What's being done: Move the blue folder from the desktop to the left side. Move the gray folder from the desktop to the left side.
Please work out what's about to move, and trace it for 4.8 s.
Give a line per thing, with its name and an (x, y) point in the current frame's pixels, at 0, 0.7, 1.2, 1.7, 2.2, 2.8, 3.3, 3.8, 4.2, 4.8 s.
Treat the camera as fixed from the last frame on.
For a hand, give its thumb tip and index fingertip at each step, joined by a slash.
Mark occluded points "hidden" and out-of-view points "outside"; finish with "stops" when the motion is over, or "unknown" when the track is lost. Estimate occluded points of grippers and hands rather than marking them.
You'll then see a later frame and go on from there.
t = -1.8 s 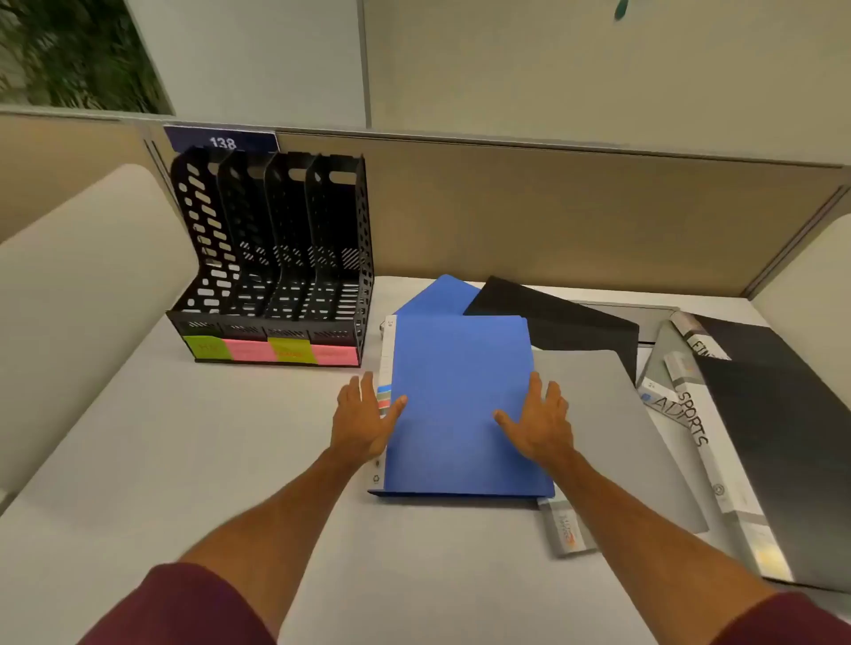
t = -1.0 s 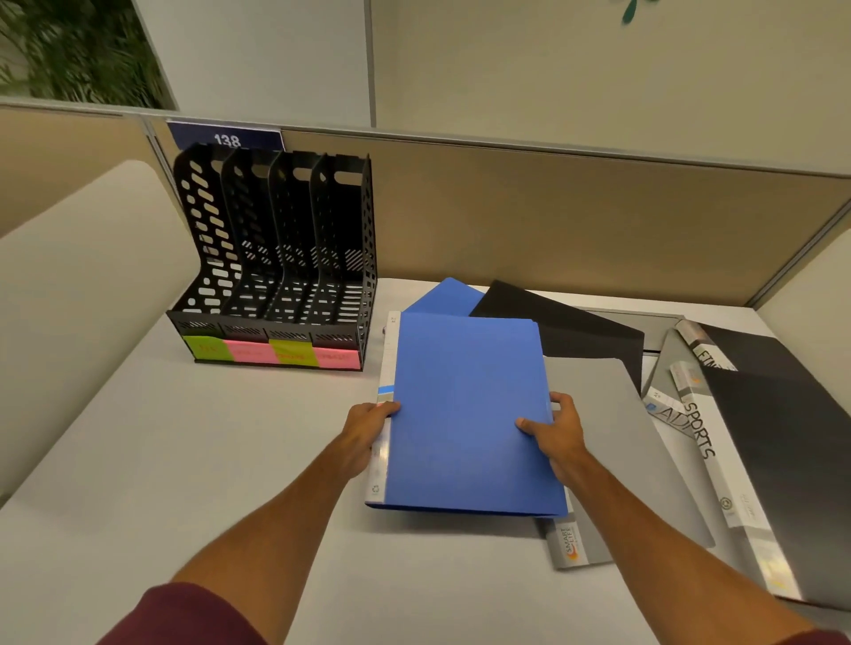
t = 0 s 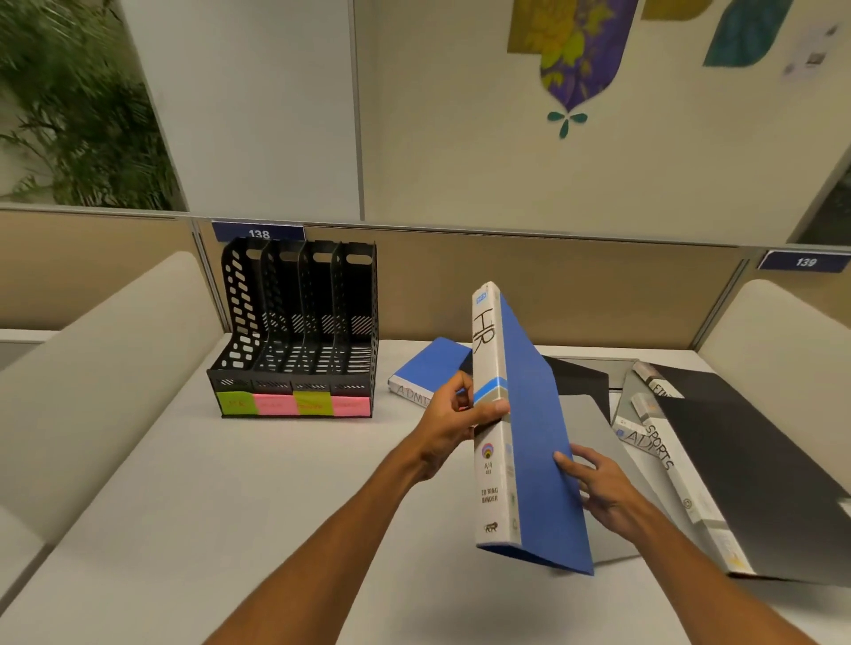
blue HR folder: (525, 428) (479, 481) (366, 542) (207, 582) (173, 599) (167, 581) stops
gray SPORTS folder: (594, 439) (594, 439) (594, 439) (594, 439) (594, 439) (594, 439) (594, 439) (594, 439) (594, 439) (570, 480)
left hand: (503, 402)/(484, 398) (393, 472)/(397, 479) (266, 535)/(278, 542) (84, 607)/(100, 590) (45, 627)/(58, 593) (135, 584)/(120, 538) (377, 543)/(348, 500) (478, 514)/(446, 472) (505, 493)/(477, 455) (533, 467)/(503, 461)
right hand: (551, 455)/(557, 449) (532, 491)/(560, 475) (419, 542)/(450, 520) (256, 598)/(291, 563) (221, 606)/(251, 589) (273, 575)/(319, 541) (423, 552)/(464, 508) (512, 528)/(548, 501) (540, 508)/(579, 491) (589, 465)/(625, 445)

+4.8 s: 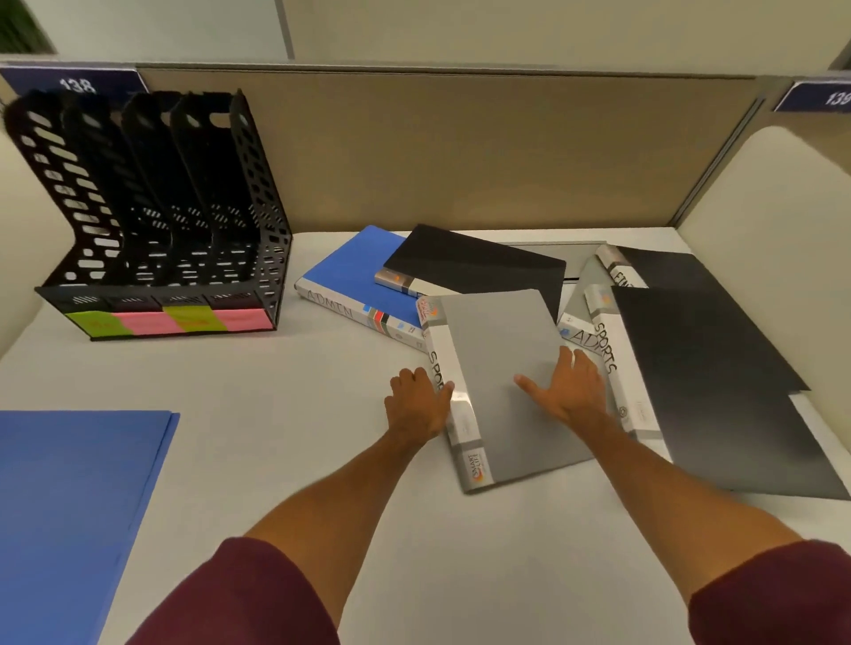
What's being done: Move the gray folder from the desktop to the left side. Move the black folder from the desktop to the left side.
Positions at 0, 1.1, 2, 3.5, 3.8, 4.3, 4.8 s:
gray SPORTS folder: (503, 386) (475, 363) (430, 386) (291, 506) (270, 477) stops
left hand: (450, 380)/(421, 374) (411, 336)/(401, 332) (327, 405)/(313, 370) (150, 553)/(157, 525) (159, 557)/(166, 528) (340, 525)/(315, 473) (505, 499)/(466, 445)
right hand: (516, 375)/(564, 348) (491, 373)/(540, 344) (445, 415)/(501, 384) (297, 535)/(338, 492) (305, 518)/(358, 485) (412, 534)/(462, 486) (558, 517)/(599, 476)

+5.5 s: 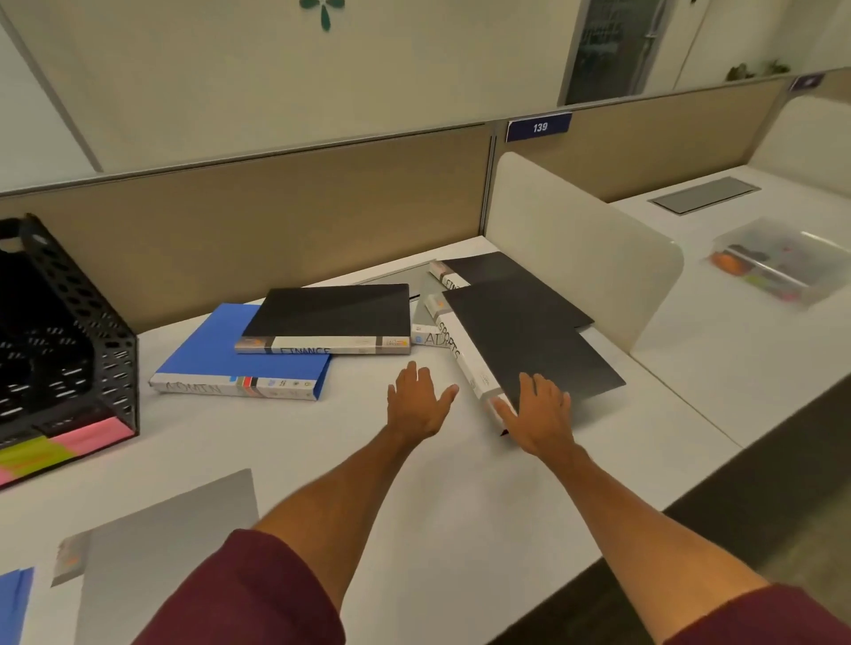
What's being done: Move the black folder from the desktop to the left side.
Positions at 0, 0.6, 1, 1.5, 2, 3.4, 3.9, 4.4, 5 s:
black SPORTS folder: (521, 346) (515, 356) (514, 351) (467, 319) (428, 317) (334, 490) (211, 577) (192, 598) (155, 591)
left hand: (457, 385)/(424, 366) (485, 352)/(462, 358) (481, 353)/(465, 358) (437, 300)/(411, 295) (412, 309)/(375, 291) (243, 557)/(223, 546) outside outside (157, 605)/(112, 579)
right hand: (496, 396)/(525, 373) (555, 344)/(593, 328) (553, 343)/(574, 336) (505, 335)/(520, 329) (458, 353)/(466, 347) (394, 505)/(406, 485) (282, 597)/(291, 567) (248, 624)/(263, 609) (297, 542)/(322, 501)

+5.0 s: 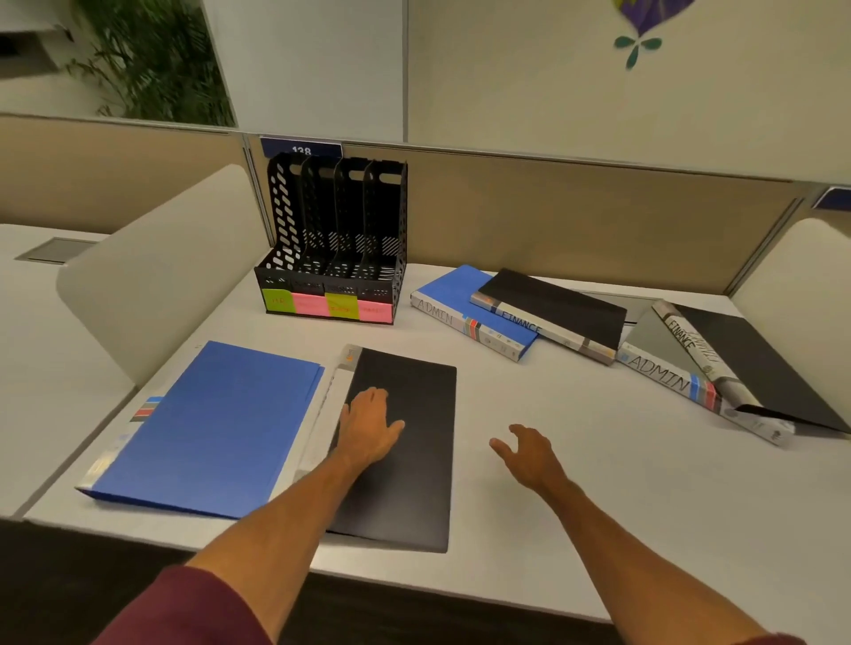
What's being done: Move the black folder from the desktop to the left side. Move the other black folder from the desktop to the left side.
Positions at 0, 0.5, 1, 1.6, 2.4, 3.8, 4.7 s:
black FINANCE folder: (551, 314) (551, 314) (551, 314) (551, 314) (547, 313) (612, 271) (635, 351)
left hand: (404, 419)/(384, 390) (537, 380)/(500, 352) (569, 347)/(534, 325) (573, 323)/(539, 312) (555, 319)/(525, 322) (619, 249)/(587, 246) (610, 311)/(588, 312)
right hand: (493, 439)/(512, 427) (594, 400)/(615, 385) (604, 367)/(627, 356) (613, 322)/(630, 312) (595, 314)/(610, 300) (627, 282)/(629, 291) (657, 367)/(660, 380)

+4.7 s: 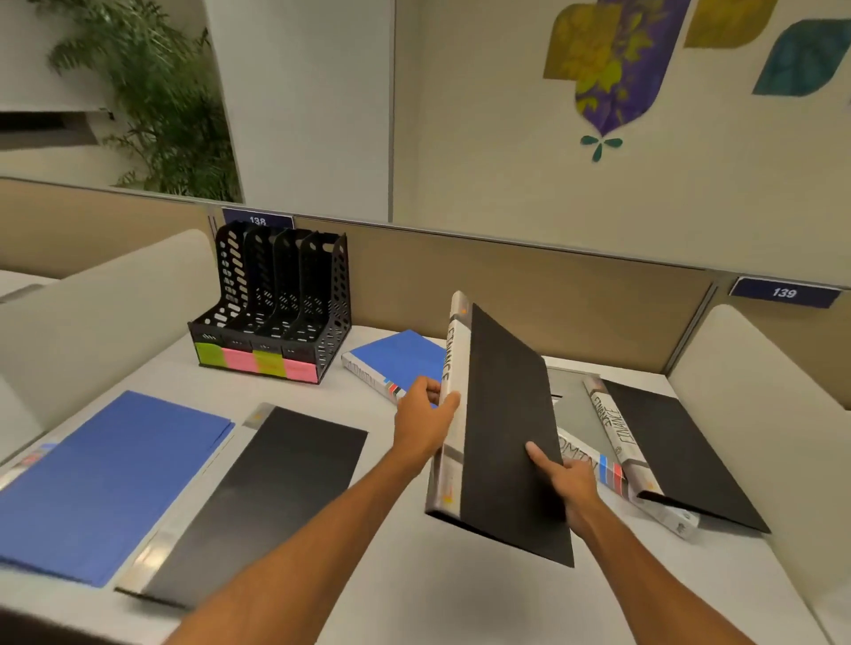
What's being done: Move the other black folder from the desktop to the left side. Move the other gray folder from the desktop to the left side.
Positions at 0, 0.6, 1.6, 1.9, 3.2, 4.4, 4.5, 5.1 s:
black FINANCE folder: (500, 428) (436, 541) (407, 540) (410, 540) (405, 509) stops
black FINANCE folder with twice-written label: (672, 450) (672, 450) (672, 450) (672, 450) (672, 450) (653, 439) (656, 437) (603, 405)
left hand: (459, 387)/(444, 386) (365, 533)/(364, 524) (344, 534)/(345, 531) (348, 535)/(346, 530) (616, 458)/(596, 445) (646, 436)/(644, 436) (641, 430)/(641, 431) (627, 417)/(608, 395)
right hand: (528, 446)/(541, 460) (484, 563)/(505, 559) (449, 567)/(480, 564) (450, 564)/(484, 549) (676, 477)/(696, 475) (708, 465)/(735, 487) (709, 462)/(737, 484) (645, 440)/(637, 454)

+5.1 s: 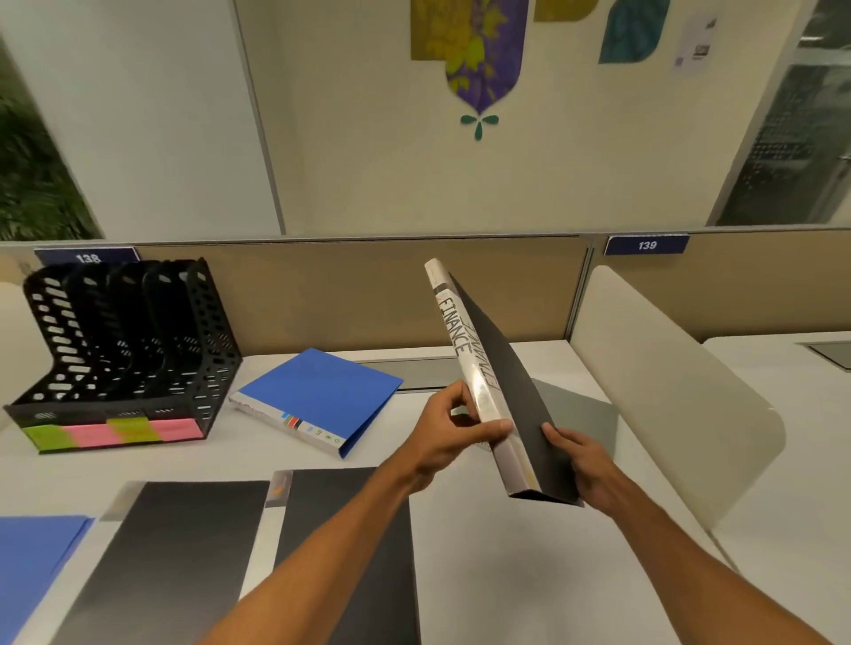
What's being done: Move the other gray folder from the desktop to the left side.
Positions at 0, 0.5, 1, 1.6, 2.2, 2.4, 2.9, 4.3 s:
black FINANCE folder with twice-written label: (503, 392) (462, 423) (409, 547) (331, 592) (326, 596) (318, 588) stops
gray ADMIN folder: (578, 419) (578, 419) (578, 419) (578, 419) (578, 419) (578, 419) (578, 419) (531, 444)
left hand: (507, 418)/(490, 395) (417, 468)/(392, 424) (333, 612)/(326, 578) outside/(237, 617) (228, 637)/(222, 630) (249, 608)/(245, 591) (413, 490)/(383, 467) (497, 444)/(481, 459)
right hand: (539, 425)/(539, 437) (493, 473)/(503, 479) (458, 590)/(488, 561) (381, 631)/(411, 601) (369, 639)/(404, 604) (386, 614)/(428, 576) (473, 505)/(493, 478) (566, 442)/(597, 434)

